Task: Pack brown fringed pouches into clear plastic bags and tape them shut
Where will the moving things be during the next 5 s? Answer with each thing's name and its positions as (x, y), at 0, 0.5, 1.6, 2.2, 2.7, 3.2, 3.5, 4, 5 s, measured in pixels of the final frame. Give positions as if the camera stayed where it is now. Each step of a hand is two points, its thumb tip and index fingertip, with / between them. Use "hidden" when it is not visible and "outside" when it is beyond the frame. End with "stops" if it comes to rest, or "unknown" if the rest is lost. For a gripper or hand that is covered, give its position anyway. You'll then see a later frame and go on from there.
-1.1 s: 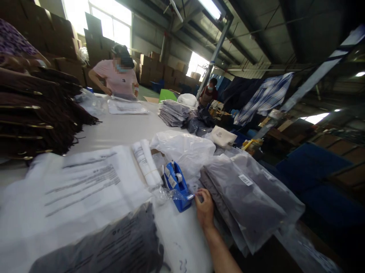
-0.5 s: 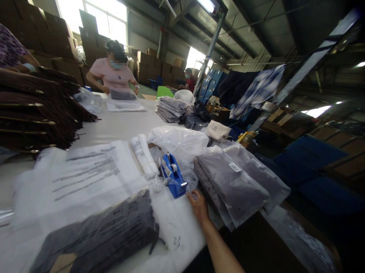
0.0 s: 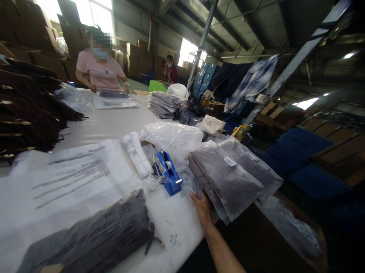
clear plastic bag containing a brown fringed pouch: (92, 241) (92, 241) (97, 263) (92, 272) outside outside outside (98, 261) hidden
small pale blue plastic sheet: (188, 180) (191, 186) outside outside (108, 270) (87, 267) (87, 267) (87, 267) hidden

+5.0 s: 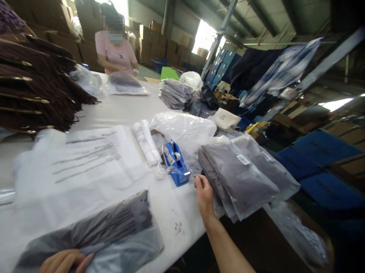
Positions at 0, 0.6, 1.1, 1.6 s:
clear plastic bag containing a brown fringed pouch: hidden hidden (91, 256) (79, 267)
strip of clear tape: hidden hidden (191, 176) (94, 233)
right hand: (195, 178)/(191, 177) (195, 177)/(191, 178) (193, 184)/(200, 174) (110, 256)/(89, 233)

